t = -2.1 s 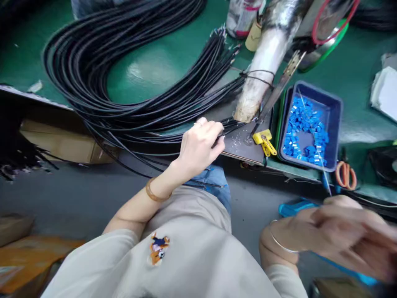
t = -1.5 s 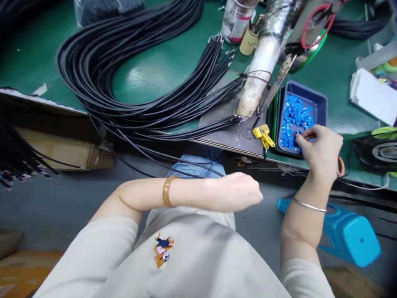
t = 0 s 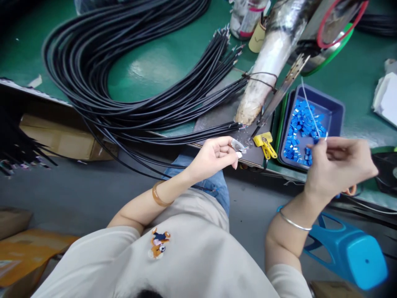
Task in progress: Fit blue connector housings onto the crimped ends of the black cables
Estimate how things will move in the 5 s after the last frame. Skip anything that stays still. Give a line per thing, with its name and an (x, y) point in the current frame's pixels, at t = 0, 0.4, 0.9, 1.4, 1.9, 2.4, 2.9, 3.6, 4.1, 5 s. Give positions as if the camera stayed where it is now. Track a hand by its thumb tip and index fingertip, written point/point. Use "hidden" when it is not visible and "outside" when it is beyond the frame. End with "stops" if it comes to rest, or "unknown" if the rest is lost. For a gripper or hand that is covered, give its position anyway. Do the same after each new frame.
blue connector housing: (316, 141) (265, 151) (259, 152) (257, 154) (252, 153) (251, 144) (255, 139) stops
black cable: (149, 161) (155, 159) (153, 160) (153, 161) (156, 161) (154, 159) (157, 157) stops
thin silver solder wire: (310, 109) (276, 122) hidden hidden hidden (276, 121) hidden hidden hidden hidden
left hand: (245, 160)/(239, 155) (252, 162)/(244, 155) (257, 162)/(242, 163) (246, 155)/(241, 159) (246, 153)/(236, 157) (245, 146)/(237, 152) (247, 143)/(241, 148) (245, 142)/(238, 148) (244, 144)/(238, 150) (247, 142)/(238, 148)
right hand: (318, 142)/(320, 142) (264, 157)/(266, 157) (258, 158)/(259, 159) (255, 161)/(257, 160) (251, 163)/(253, 162) (247, 156)/(250, 159) (250, 151)/(252, 153) (249, 152)/(249, 155) (246, 155)/(248, 158) (251, 150)/(252, 150)

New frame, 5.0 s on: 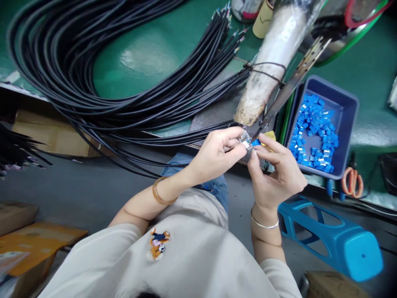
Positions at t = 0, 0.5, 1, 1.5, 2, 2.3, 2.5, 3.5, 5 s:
blue connector housing: (256, 143) (251, 148) (247, 160) (246, 157) (248, 153) (251, 148) stops
left hand: (248, 145)/(238, 151) (246, 150)/(237, 154) (245, 164)/(234, 168) (242, 157)/(233, 164) (242, 155)/(236, 159) (245, 150)/(236, 156) (245, 148)/(238, 153) (242, 148)/(235, 153) (242, 146)/(240, 152)
right hand: (252, 153)/(253, 153) (251, 155)/(253, 154) (248, 161)/(250, 164) (249, 159)/(249, 158) (251, 156)/(251, 153) stops

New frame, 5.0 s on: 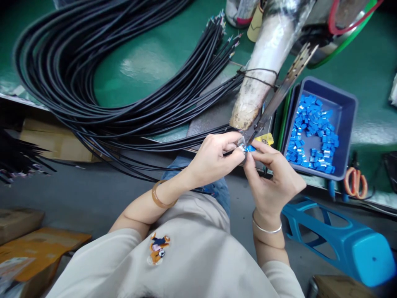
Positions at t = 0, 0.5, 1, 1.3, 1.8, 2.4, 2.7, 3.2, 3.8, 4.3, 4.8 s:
blue connector housing: (250, 149) (252, 148) (249, 150) (249, 150) (248, 149) (249, 150) (250, 149) (247, 151) (253, 164) (250, 160) (245, 165)
black cable: (148, 165) (149, 164) (148, 165) (147, 165) (148, 164) (147, 165) (148, 164) (149, 164) (145, 170) (140, 172) (143, 170)
left hand: (239, 150)/(238, 155) (240, 150)/(238, 156) (239, 151)/(233, 158) (239, 151)/(234, 157) (238, 151)/(234, 157) (239, 151)/(234, 157) (239, 149)/(235, 156) (240, 153)/(233, 159) (242, 168)/(246, 164) (240, 165)/(237, 166) (238, 170)/(233, 171)
right hand: (248, 156)/(249, 156) (250, 157)/(250, 157) (248, 156)/(248, 158) (247, 156)/(249, 156) (247, 156)/(247, 157) (248, 156)/(249, 157) (248, 154)/(248, 155) (245, 158)/(246, 162) (256, 158)/(262, 163) (268, 162)/(269, 160) (248, 167)/(244, 158)

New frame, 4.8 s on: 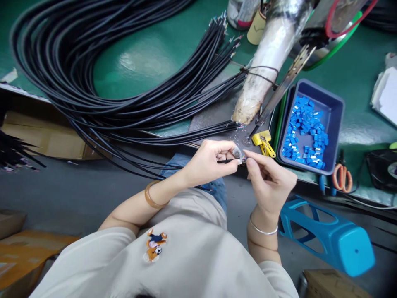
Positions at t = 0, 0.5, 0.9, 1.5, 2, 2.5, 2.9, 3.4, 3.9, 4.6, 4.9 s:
blue connector housing: (246, 159) (248, 152) (249, 150) (250, 143) (249, 144) (248, 145) (250, 180) (245, 180) (217, 141) (253, 166) (255, 157)
black cable: (146, 162) (148, 162) (151, 159) (153, 157) (154, 155) (152, 157) (150, 161) (135, 161) (117, 140) (144, 166) (148, 165)
thin silver solder wire: hidden hidden hidden (281, 115) (280, 114) (283, 113) (298, 108) (294, 109) (277, 111) (276, 122) (282, 127)
left hand: (239, 164)/(234, 165) (244, 155)/(237, 159) (243, 151)/(235, 158) (244, 143)/(240, 149) (244, 145)/(239, 151) (243, 146)/(237, 151) (241, 181)/(244, 183) (225, 183)/(241, 182) (205, 145)/(206, 152) (244, 168)/(240, 172) (241, 161)/(241, 166)
right hand: (248, 161)/(245, 152) (253, 163)/(250, 156) (250, 157)/(253, 154) (249, 152)/(253, 151) (248, 153)/(252, 153) (246, 153)/(250, 155) (295, 150)/(291, 146) (251, 147)/(259, 157) (253, 154)/(264, 163) (257, 156)/(256, 170) (264, 159)/(261, 161)

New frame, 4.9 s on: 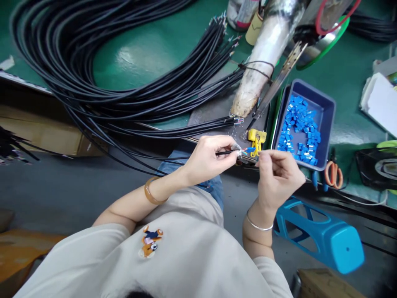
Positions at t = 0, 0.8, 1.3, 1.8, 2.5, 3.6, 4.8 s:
blue connector housing: (251, 150) (245, 148) (244, 136) (248, 135) (243, 137) (246, 147) (247, 138)
black cable: (146, 156) (144, 155) (151, 148) (154, 145) (153, 146) (151, 148) (156, 145)
thin silver solder wire: (277, 120) (265, 120) (275, 109) (273, 109) (274, 107) (276, 112) (273, 107)
left hand: (238, 154)/(237, 158) (247, 155)/(233, 157) (242, 138)/(235, 142) (243, 137)/(238, 140) (240, 141)/(236, 144) (233, 151)/(233, 156) (241, 136)/(233, 142)
right hand: (260, 151)/(257, 154) (264, 156)/(266, 153) (246, 148)/(247, 151) (248, 147)/(250, 148) (244, 148)/(246, 150) (254, 148)/(255, 141) (245, 145)/(248, 144)

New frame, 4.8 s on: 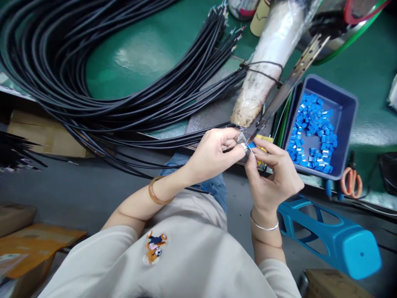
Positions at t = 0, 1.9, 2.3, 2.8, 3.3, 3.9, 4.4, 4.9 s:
blue connector housing: (251, 146) hidden hidden hidden hidden (200, 180) (200, 180) hidden
black cable: (148, 163) (125, 175) stops
thin silver solder wire: (282, 114) hidden (319, 106) (297, 112) (300, 107) (312, 110) (309, 115) (281, 133)
black cable: hidden hidden (141, 140) (152, 159) (147, 155) (144, 143) (145, 145) (157, 169)
blue connector housing: hidden hidden hidden hidden hidden (316, 145) (318, 150) (292, 156)
left hand: (244, 146)/(234, 153) (208, 137)/(212, 126) (208, 136)/(214, 135) (218, 167)/(223, 169) (243, 170)/(245, 168) (221, 125)/(220, 135) (231, 143)/(229, 148) (245, 175)/(243, 177)

